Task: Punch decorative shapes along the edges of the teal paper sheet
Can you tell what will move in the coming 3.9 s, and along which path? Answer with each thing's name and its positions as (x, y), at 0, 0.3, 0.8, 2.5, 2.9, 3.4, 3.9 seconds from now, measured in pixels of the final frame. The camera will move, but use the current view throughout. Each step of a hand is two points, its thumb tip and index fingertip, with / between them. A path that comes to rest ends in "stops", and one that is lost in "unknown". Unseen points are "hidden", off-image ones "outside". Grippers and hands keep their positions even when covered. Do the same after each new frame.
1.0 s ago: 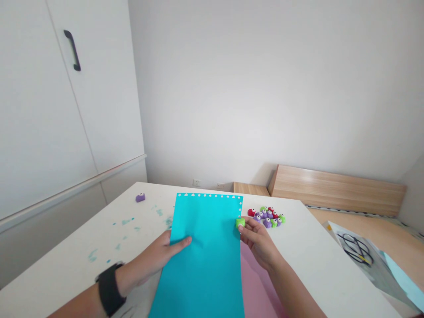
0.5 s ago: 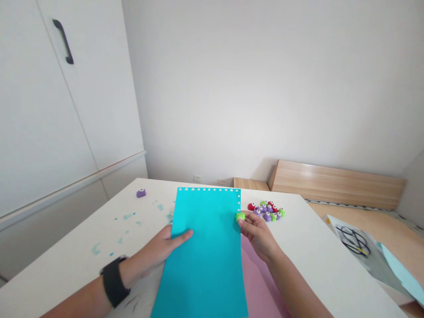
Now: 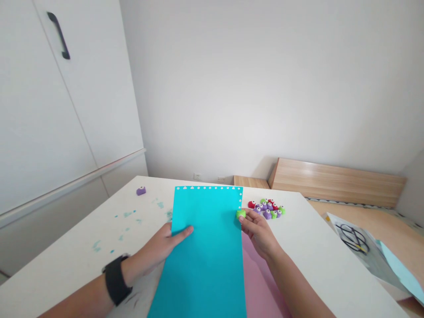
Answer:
teal paper sheet: (203, 247) (203, 246) (203, 247) (217, 282) (218, 285) (214, 279) (209, 270)
green craft punch: (241, 214) (241, 214) (241, 213) hidden (174, 219) stops
left hand: (191, 227)/(197, 215) (191, 228)/(196, 215) (192, 228)/(197, 218) (186, 278)/(211, 248) (179, 289)/(209, 262) (194, 271)/(211, 254) (197, 259)/(208, 247)
right hand: (242, 219)/(239, 213) (242, 219)/(240, 214) (242, 217)/(239, 213) (190, 206)/(191, 206) (167, 223)/(172, 214) (253, 198)/(251, 195) (258, 214)/(254, 206)

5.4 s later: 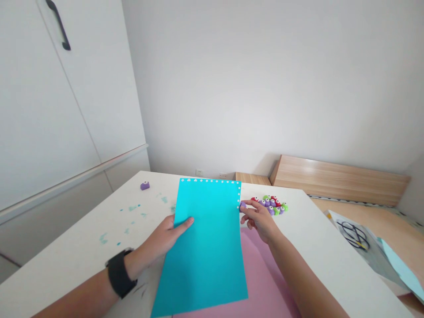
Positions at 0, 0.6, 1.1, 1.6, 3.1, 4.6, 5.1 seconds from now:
purple craft punch: (242, 207) (241, 208) (241, 208) (242, 212) (242, 215) (243, 213) (246, 221)
left hand: (193, 217)/(199, 212) (194, 219)/(197, 217) (194, 220)/(197, 217) (194, 223)/(197, 220) (191, 216)/(197, 205) stops
right hand: (243, 208)/(242, 204) (239, 209)/(240, 207) (240, 208)/(241, 208) (238, 212)/(237, 206) (242, 219)/(237, 209) (240, 214)/(237, 218) (243, 232)/(241, 226)

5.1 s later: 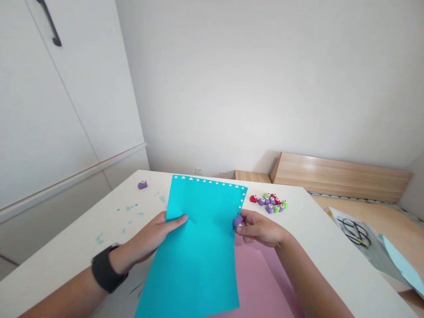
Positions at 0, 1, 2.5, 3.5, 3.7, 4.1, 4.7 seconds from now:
teal paper sheet: (197, 240) (200, 239) (200, 239) (198, 237) (196, 236) (199, 243) (213, 273)
purple craft punch: (238, 222) (233, 214) (235, 210) (234, 209) (244, 203) (220, 204) (199, 206)
left hand: (187, 215)/(194, 203) (186, 216)/(193, 204) (184, 215)/(190, 202) (186, 213)/(192, 201) (186, 213)/(192, 201) (187, 215)/(196, 205) (195, 267)/(214, 252)
right hand: (239, 231)/(238, 225) (236, 214)/(234, 216) (236, 218)/(233, 211) (237, 210)/(233, 209) (249, 198)/(242, 198) (239, 206)/(238, 209) (200, 209)/(201, 204)

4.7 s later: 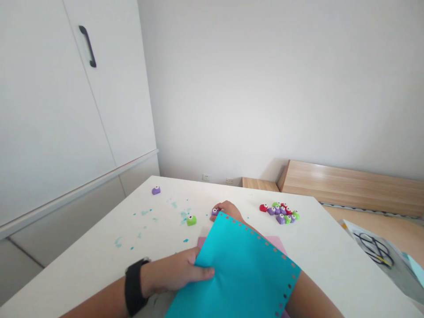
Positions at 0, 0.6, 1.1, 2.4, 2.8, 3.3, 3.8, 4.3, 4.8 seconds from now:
teal paper sheet: (233, 283) (226, 280) (222, 257) (222, 256) (221, 255) (220, 253) stops
red craft punch: (264, 208) (264, 208) (264, 203) (262, 224) (260, 228) (260, 230) (260, 231) stops
left hand: (216, 275)/(232, 261) (211, 272)/(227, 262) (208, 235)/(218, 226) (208, 234)/(210, 225) (208, 231)/(211, 222) (207, 229)/(211, 220) unknown
right hand: (212, 216)/(213, 211) (270, 210)/(269, 204) (261, 205)/(263, 203) (263, 218)/(258, 220) (261, 221)/(256, 225) (261, 222)/(256, 226) (260, 222)/(257, 230) (260, 222)/(257, 229) (259, 227)/(255, 233)

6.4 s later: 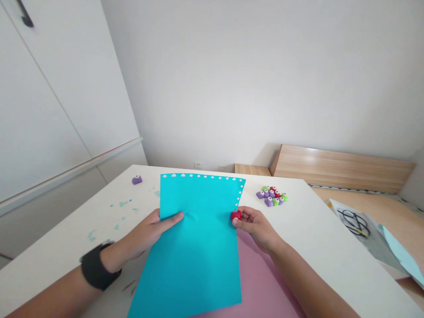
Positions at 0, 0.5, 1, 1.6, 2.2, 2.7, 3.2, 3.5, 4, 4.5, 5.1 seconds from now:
teal paper sheet: (194, 237) (194, 238) (203, 235) (204, 237) (207, 244) (201, 240) (194, 235) (189, 235) (190, 234) (194, 239) (194, 242)
red craft punch: (236, 216) (236, 216) (242, 206) (242, 210) (244, 214) (249, 213) (252, 205) hidden hidden hidden hidden
left hand: (182, 212)/(184, 195) (182, 210)/(185, 193) (184, 215)/(192, 213) (183, 216)/(193, 212) (186, 221)/(197, 218) unknown
right hand: (235, 223)/(233, 216) (235, 221)/(234, 216) (246, 205)/(242, 203) (245, 206)/(240, 208) (245, 210)/(237, 210) (249, 206)/(245, 209) (253, 198)/(249, 204) (231, 209)/(232, 212) (241, 202)/(233, 206) (238, 220)/(235, 222) (232, 216)/(232, 222)

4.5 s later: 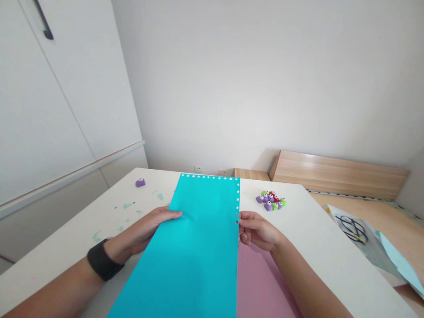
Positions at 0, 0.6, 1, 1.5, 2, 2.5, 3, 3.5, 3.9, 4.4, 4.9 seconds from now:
teal paper sheet: (197, 240) (198, 243) (182, 244) (179, 246) (179, 247) (177, 247) (188, 251) (193, 274) (193, 274) (193, 269) (197, 269)
left hand: (185, 213)/(196, 210) (185, 214)/(189, 203) (210, 255)/(210, 241) (208, 252)/(209, 257) (207, 253)/(210, 257) (205, 253)/(206, 259) (204, 283)/(204, 289) outside/(204, 312) (187, 267)/(192, 223) (176, 259)/(179, 232) (185, 247)/(183, 242)
right hand: (240, 222)/(237, 224) (234, 218)/(234, 224) (218, 234)/(218, 242) (211, 250)/(211, 255) (211, 252)/(211, 257) (209, 260)/(206, 264) (244, 206)/(243, 209) (217, 199)/(216, 199) (260, 197)/(259, 192) (262, 203)/(259, 194) (260, 203)/(254, 198)

